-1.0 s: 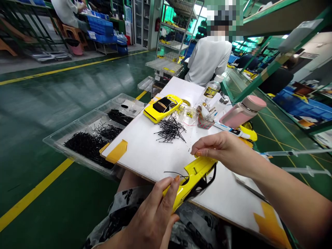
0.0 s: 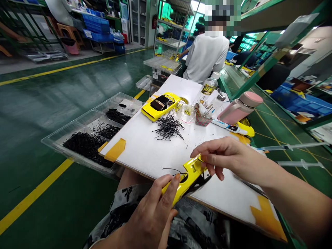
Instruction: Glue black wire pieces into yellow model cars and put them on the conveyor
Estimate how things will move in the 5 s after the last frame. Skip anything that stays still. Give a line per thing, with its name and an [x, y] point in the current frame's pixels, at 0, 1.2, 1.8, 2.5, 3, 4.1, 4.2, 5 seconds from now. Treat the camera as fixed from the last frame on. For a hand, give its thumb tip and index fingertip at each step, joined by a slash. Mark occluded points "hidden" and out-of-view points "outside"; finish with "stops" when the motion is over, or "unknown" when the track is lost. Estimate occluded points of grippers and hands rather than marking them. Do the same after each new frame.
right hand: [197, 158]/[190, 160] [194, 160]/[189, 160] [191, 163]/[189, 173] [196, 165]/[195, 167] [196, 165]/[193, 174] [195, 161]/[194, 168] [198, 155]/[197, 161] [192, 160]/[193, 166]

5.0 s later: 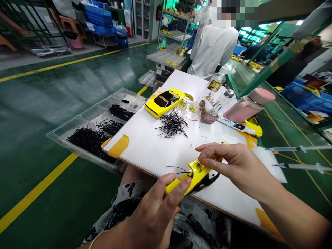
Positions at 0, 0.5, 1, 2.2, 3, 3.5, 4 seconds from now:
yellow model car body: [194, 176] [193, 176] [193, 176] [176, 160] [182, 155] [184, 161] [181, 161]
small yellow plastic part: hidden hidden hidden hidden [207, 176] [221, 148] [196, 128]
left hand: [168, 201]/[186, 182] [168, 201]/[187, 182] [169, 202]/[187, 181] [158, 175]/[151, 149] [172, 176]/[162, 135] [170, 180]/[169, 144] [162, 181]/[166, 147]
right hand: [198, 160]/[199, 166] [199, 156]/[197, 162] [196, 164]/[195, 169] [227, 151]/[221, 151] [208, 173]/[199, 169] [219, 148]/[212, 146] [205, 126]/[201, 124]

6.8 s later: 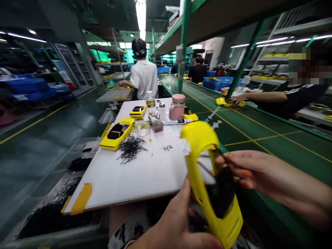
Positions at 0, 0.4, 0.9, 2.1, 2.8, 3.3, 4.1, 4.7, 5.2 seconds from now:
yellow model car body: [213, 181] [158, 172] [161, 172] [164, 168] [159, 169] stops
syringe with purple tip: [215, 125] [215, 125] [215, 125] hidden [169, 169] [157, 175] [159, 175] [182, 163] [181, 162]
left hand: outside/[198, 172] [152, 181]/[147, 164] [157, 180]/[163, 161] [155, 174]/[170, 157] [143, 163]/[144, 161] [143, 166]/[145, 163] stops
right hand: [226, 159]/[221, 162] [159, 157]/[160, 157] [220, 129]/[236, 118] unknown

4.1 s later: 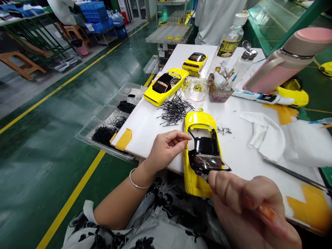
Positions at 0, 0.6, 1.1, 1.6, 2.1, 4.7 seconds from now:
syringe with purple tip: [239, 194] [293, 191] [287, 186] [291, 190] [323, 168] hidden
thin black wire piece: [189, 140] [189, 140] [189, 140] [189, 140] [188, 141] [203, 179]
left hand: [189, 142]/[192, 140] [188, 142]/[191, 140] [188, 142]/[191, 140] [188, 141]/[190, 140] [185, 141]/[187, 140] [183, 173]/[197, 176]
right hand: [268, 211]/[251, 213] outside/[311, 198] [322, 183]/[302, 192] [310, 199]/[281, 219] outside/[312, 172] [248, 208]/[243, 191]

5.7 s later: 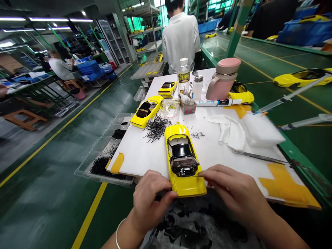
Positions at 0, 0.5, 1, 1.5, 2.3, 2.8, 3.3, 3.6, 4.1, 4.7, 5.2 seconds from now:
metal tweezers: [259, 157] [259, 157] [259, 157] [259, 157] [259, 157] [259, 157] [259, 157] [257, 154] [247, 146] [227, 116] [212, 122]
thin black wire piece: [185, 181] [188, 188] [185, 172] [183, 172] [186, 173] hidden hidden hidden hidden hidden hidden
left hand: [174, 192]/[172, 187] [179, 191]/[180, 194] [167, 169]/[161, 159] [169, 169]/[162, 155] [176, 171]/[170, 145] [177, 170]/[168, 145] [180, 169]/[170, 146] [180, 170]/[173, 146] [185, 169]/[177, 146] [166, 152]/[161, 140] [161, 152]/[159, 143]
right hand: [212, 178]/[199, 178] [199, 184]/[195, 187] [196, 174]/[194, 173] [195, 173]/[194, 172] [203, 176]/[196, 170] [202, 175]/[195, 171] [249, 152]/[247, 148] [254, 154]/[255, 155] [239, 148]/[239, 150] [210, 129]/[214, 131] [205, 133]/[204, 133]

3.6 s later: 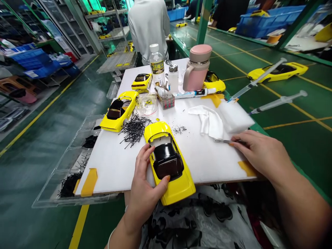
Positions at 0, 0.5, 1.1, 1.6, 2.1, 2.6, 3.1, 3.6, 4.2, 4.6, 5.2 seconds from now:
metal tweezers: [236, 142] [226, 140] [210, 113] [198, 121] [199, 123] [199, 121] [197, 122] [196, 125] [196, 126] [196, 126] [209, 167]
left hand: [166, 174]/[154, 149] [171, 171]/[158, 149] [147, 157]/[138, 145] [142, 159]/[137, 149] [142, 160]/[140, 152] [142, 160]/[141, 153] [142, 160]/[142, 154] stops
right hand: [232, 141]/[232, 141] [220, 139]/[219, 140] [191, 124]/[195, 125] [186, 128]/[185, 128] [186, 128]/[184, 128] [185, 126]/[185, 127] [185, 127]/[184, 127] [183, 129]/[182, 130] [183, 130]/[182, 131] [183, 130]/[182, 130] [197, 158]/[187, 157]

